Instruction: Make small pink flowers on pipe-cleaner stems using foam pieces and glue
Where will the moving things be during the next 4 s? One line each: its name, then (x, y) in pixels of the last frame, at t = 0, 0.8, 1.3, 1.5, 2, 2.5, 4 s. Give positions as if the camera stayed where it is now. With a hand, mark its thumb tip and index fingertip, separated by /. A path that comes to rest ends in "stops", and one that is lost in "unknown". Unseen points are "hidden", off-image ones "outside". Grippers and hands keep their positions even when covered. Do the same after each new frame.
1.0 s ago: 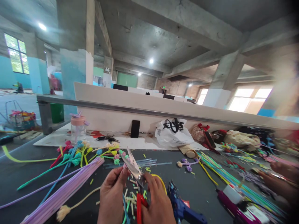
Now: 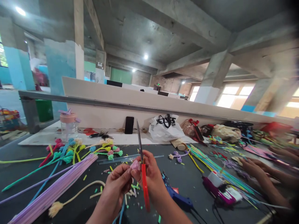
scissors with red and yellow handles: (143, 167) (148, 165) (139, 182) (129, 193) stops
pink flower on a blue pipe-cleaner stem: (135, 166) (135, 169) (124, 160) (125, 160) (129, 165) (129, 169) (125, 176)
left hand: (132, 169)/(132, 174) (137, 170)/(135, 169) (122, 162)/(123, 165) (123, 161)/(125, 163) (127, 166)/(128, 168) (127, 171)/(126, 172) (126, 179)/(127, 174)
right hand: (131, 172)/(141, 154) (136, 166)/(142, 156) (137, 186)/(137, 179) (139, 206)/(130, 190) (129, 173)/(126, 162) (128, 174)/(125, 172) (132, 176)/(126, 175)

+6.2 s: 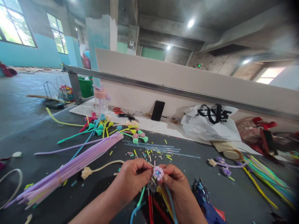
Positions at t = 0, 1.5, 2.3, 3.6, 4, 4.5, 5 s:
pink flower on a blue pipe-cleaner stem: (158, 174) (159, 171) (157, 168) (156, 170) (164, 178) (163, 183) (162, 181)
left hand: (155, 171)/(154, 178) (156, 171)/(157, 176) (158, 172)/(156, 177) (161, 175)/(165, 177) (156, 173)/(164, 181) (159, 179)/(163, 196) (160, 177)/(161, 191)

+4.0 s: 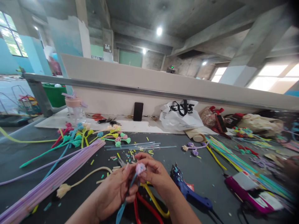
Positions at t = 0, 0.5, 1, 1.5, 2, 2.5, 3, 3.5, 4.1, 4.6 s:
pink flower on a blue pipe-cleaner stem: (140, 169) (139, 173) (139, 172) (137, 172) (131, 181) (130, 194) (131, 192) (130, 201) (131, 197) (132, 199)
left hand: (133, 167)/(141, 172) (136, 171)/(141, 185) (137, 169)/(140, 181) (134, 170)/(133, 179) (128, 176)/(124, 185) (128, 182)/(124, 195) (131, 183)/(124, 198) (132, 191)/(125, 208) (131, 189)/(121, 203) (131, 192)/(121, 204)
right hand: (141, 177)/(137, 167) (138, 178)/(135, 171) (139, 177)/(134, 167) (139, 176)/(135, 161) (141, 175)/(137, 179) (136, 185)/(135, 191) (140, 183)/(139, 191) (134, 198)/(133, 197) (138, 188)/(135, 193) (136, 187)/(135, 193)

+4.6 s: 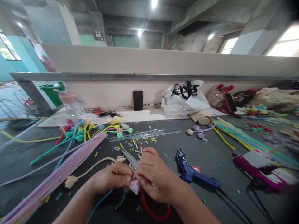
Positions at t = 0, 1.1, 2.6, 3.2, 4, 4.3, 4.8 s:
pink flower on a blue pipe-cleaner stem: (135, 186) (129, 178) (130, 172) (132, 167) (132, 165) (133, 163) (131, 155)
left hand: (134, 179)/(125, 190) (129, 173)/(128, 181) (130, 169)/(131, 173) (130, 165)/(132, 169) (131, 162)/(131, 170) (131, 161)/(133, 166) (130, 156)/(131, 158)
right hand: (139, 174)/(138, 180) (138, 174)/(136, 179) (136, 167)/(136, 173) (140, 164)/(138, 169) (138, 162)/(138, 169) (140, 162)/(139, 169) (143, 160)/(141, 157)

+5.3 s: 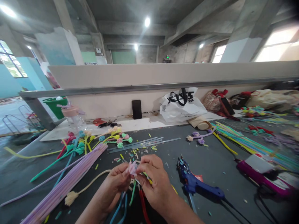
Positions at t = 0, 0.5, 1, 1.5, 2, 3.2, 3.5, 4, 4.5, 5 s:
pink flower on a blue pipe-cleaner stem: (133, 169) (132, 168) (135, 169) (135, 173) (134, 168) (127, 161) (131, 164) (134, 166) stops
right hand: (138, 174)/(136, 175) (140, 170)/(137, 172) (141, 170)/(139, 173) (142, 172)/(138, 177) (141, 170)/(137, 170) (138, 174)/(127, 160) (137, 170)/(132, 167) (138, 167)/(138, 171) (141, 166)/(138, 166) (140, 166)/(137, 166)

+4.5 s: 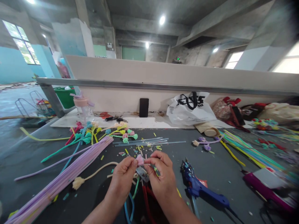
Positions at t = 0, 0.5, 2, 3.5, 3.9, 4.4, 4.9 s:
pink flower on a blue pipe-cleaner stem: (140, 161) (141, 162) (142, 164) (140, 197) (141, 188) (142, 189) (140, 188)
left hand: (138, 161)/(138, 171) (138, 162)/(138, 172) (138, 167)/(141, 174) (140, 188)/(138, 194) (140, 181)/(137, 189) (140, 183)/(135, 193) (140, 182)/(136, 190)
right hand: (149, 163)/(146, 163) (148, 164)/(145, 163) (147, 165)/(145, 167) (145, 194)/(144, 193) (148, 182)/(147, 185) (149, 181)/(148, 186) (145, 186)/(147, 186)

